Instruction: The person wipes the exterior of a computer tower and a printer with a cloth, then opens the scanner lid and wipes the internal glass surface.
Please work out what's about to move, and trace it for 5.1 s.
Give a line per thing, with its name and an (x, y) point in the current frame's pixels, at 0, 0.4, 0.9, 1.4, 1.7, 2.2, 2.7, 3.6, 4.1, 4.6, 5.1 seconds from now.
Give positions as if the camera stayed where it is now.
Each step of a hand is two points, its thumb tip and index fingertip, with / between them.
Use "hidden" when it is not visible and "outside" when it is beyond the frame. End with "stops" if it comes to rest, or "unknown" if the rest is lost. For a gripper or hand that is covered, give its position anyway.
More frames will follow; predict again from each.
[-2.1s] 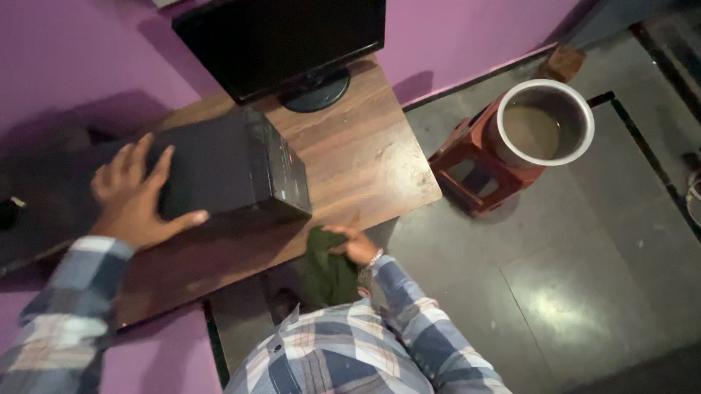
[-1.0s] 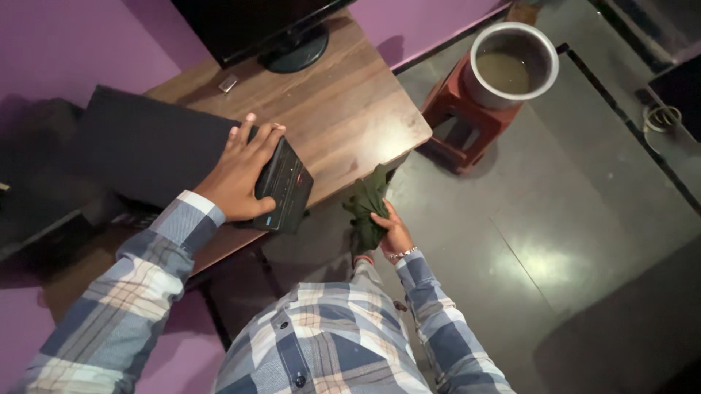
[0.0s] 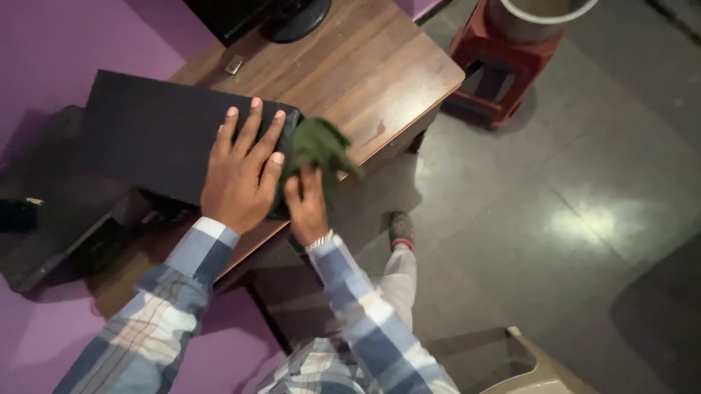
dark green cloth: (319, 151) (341, 166) (345, 146) (573, 167) (319, 293) (413, 188) (543, 165) (168, 123) (218, 184) (120, 103) (78, 46)
black computer tower: (188, 148) (216, 152) (219, 148) (211, 153) (218, 156) (208, 154) (185, 162) (185, 162) (185, 162) (204, 165) (185, 190)
left hand: (278, 156)/(281, 114) (282, 158)/(283, 119) (289, 153)/(286, 114) (279, 156)/(276, 117) (289, 161)/(285, 121) (281, 159)/(286, 124) (232, 162)/(224, 114) (220, 219)/(129, 166) (288, 219)/(266, 176) (184, 120)/(137, 80) (112, 76)/(90, 28)
right hand: (292, 183)/(302, 159) (321, 197)/(332, 189) (328, 177)/(336, 170) (562, 211)/(568, 192) (324, 261)/(320, 246) (375, 223)/(396, 199) (520, 249)/(599, 234) (267, 192)/(214, 150) (296, 173)/(262, 140) (278, 203)/(256, 147) (273, 201)/(265, 161)

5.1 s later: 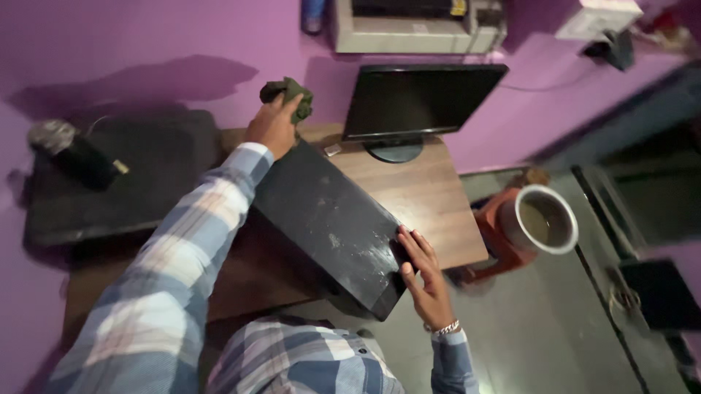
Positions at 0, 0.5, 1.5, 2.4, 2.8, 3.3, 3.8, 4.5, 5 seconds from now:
dark green cloth: (287, 97) (407, 251) (435, 225) (425, 240) (403, 163) (391, 220) (419, 242) (395, 247) (367, 251)
black computer tower: (329, 228) (336, 218) (345, 214) (374, 193) (379, 189) (377, 195) (375, 197) (380, 186) (381, 184)
left hand: (293, 124)/(302, 93) (415, 209)/(395, 217) (369, 244)/(306, 231) (368, 227)/(351, 188) (390, 231)/(352, 187) (387, 233)/(346, 192) (380, 231)/(342, 191) (389, 224)/(357, 187) (390, 225)/(364, 187)
right hand: (401, 265)/(400, 235) (422, 277)/(461, 225) (435, 241)/(429, 224) (429, 250)/(422, 238) (396, 165)/(407, 155) (392, 235)/(404, 209) (418, 249)/(423, 229) (396, 256)/(401, 236) (369, 244)/(367, 243)

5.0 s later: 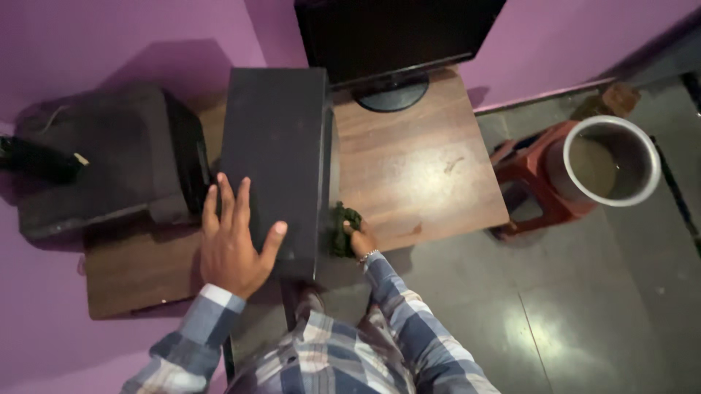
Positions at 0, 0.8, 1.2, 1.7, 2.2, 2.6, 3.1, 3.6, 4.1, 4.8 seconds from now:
dark green cloth: (346, 229) (341, 122) (336, 256) (239, 258) (207, 157) (204, 88) (214, 255) (360, 159) (338, 74) (442, 150)
black computer tower: (277, 173) (270, 180) (266, 194) (252, 211) (234, 195) (227, 200) (231, 184) (243, 181) (262, 184) (318, 189)
left hand: (284, 227)/(244, 180) (276, 230)/(231, 187) (262, 230)/(223, 192) (221, 231)/(194, 197) (193, 227)/(186, 196) (206, 244)/(191, 202) (203, 241)/(197, 206) (228, 264)/(189, 219) (261, 265)/(208, 263) (272, 229)/(265, 218)
right hand: (347, 221)/(348, 218) (350, 145)/(336, 110) (358, 269)/(325, 246) (268, 272)/(264, 205) (224, 183)/(185, 158) (216, 114)/(186, 88) (228, 288)/(192, 265) (373, 151)/(372, 134) (324, 66)/(328, 51) (432, 144)/(439, 128)

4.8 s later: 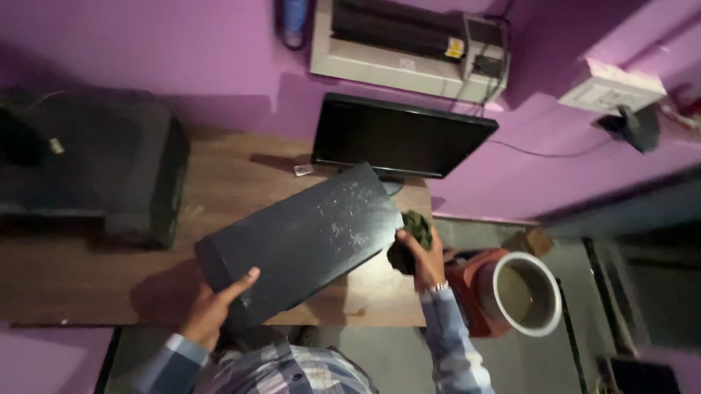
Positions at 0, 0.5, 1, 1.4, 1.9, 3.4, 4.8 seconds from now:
dark green cloth: (409, 241) (446, 288) (405, 279) (322, 286) (309, 292) (364, 267) (386, 296)
black computer tower: (301, 246) (343, 249) (293, 237) (257, 253) (259, 259) (258, 270) (286, 263)
left hand: (254, 273)/(243, 260) (289, 247)/(272, 216) (203, 250)/(209, 249) (136, 284)/(156, 277) (139, 302)/(166, 293) (174, 273)/(189, 276) (214, 271)/(228, 272)
right hand: (403, 235)/(409, 222) (441, 276)/(445, 266) (380, 279)/(392, 259) (299, 305)/(316, 274) (284, 315)/(296, 280) (356, 257)/(359, 243) (381, 280)/(385, 273)

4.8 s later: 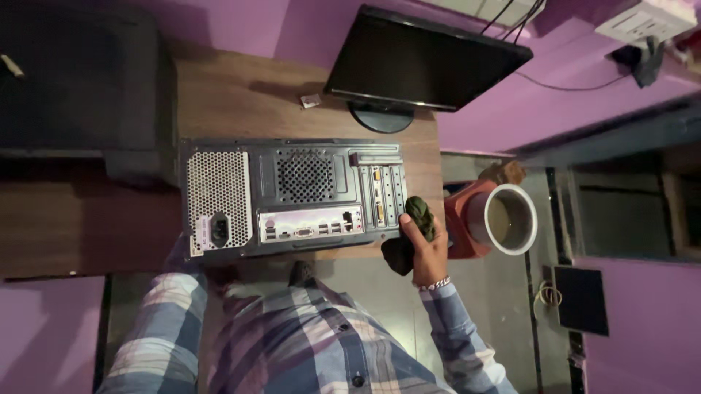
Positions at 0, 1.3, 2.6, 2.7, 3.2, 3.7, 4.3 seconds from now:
dark green cloth: (410, 233) (468, 130) (606, 176) (377, 131) (390, 169) (581, 199) (450, 180)
black computer tower: (294, 200) (283, 194) (202, 206) (199, 204) (223, 213) (240, 213) (245, 222)
left hand: (206, 208)/(220, 209) (158, 183)/(147, 161) (143, 187)/(120, 150) (138, 186)/(117, 148) (147, 196)/(125, 158) (144, 200)/(128, 161) (143, 200)/(131, 161)
right hand: (406, 218)/(407, 210) (454, 152)/(500, 104) (475, 186)/(493, 166) (374, 206)/(341, 186) (434, 198)/(438, 159) (510, 222)/(559, 187) (493, 217)/(504, 172)

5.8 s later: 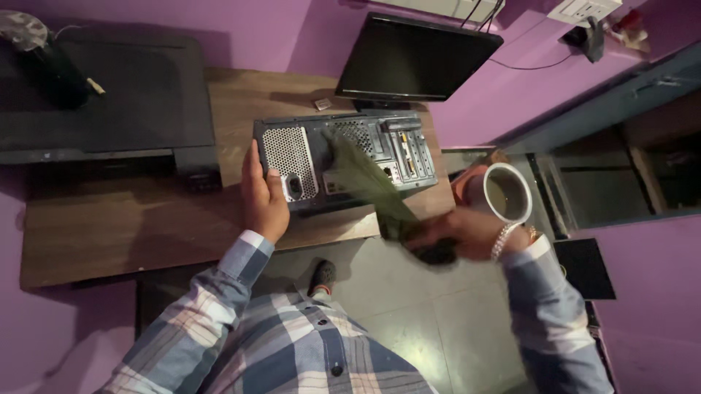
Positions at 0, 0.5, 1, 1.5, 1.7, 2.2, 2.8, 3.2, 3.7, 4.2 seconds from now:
dark green cloth: (383, 202) (536, 78) (389, 114) (322, 160) (331, 162) (129, 53) (266, 204) (400, 267) (433, 206) (424, 129)
left hand: (272, 171)/(254, 143) (269, 169)/(250, 143) (273, 169)/(262, 144) (350, 213)/(313, 132) (341, 197)/(339, 146) (195, 59)/(116, 8) (286, 201)/(274, 179) (396, 230)/(391, 241) (426, 182)/(433, 181) (419, 140)/(409, 119)
right hand: (444, 244)/(412, 231) (499, 157)/(514, 121) (411, 152)/(412, 115) (347, 162)/(347, 119) (383, 189)/(386, 153) (458, 265)/(451, 254) (424, 272)/(420, 259) (392, 306)/(436, 220) (439, 237)/(444, 189) (449, 145)/(452, 131)

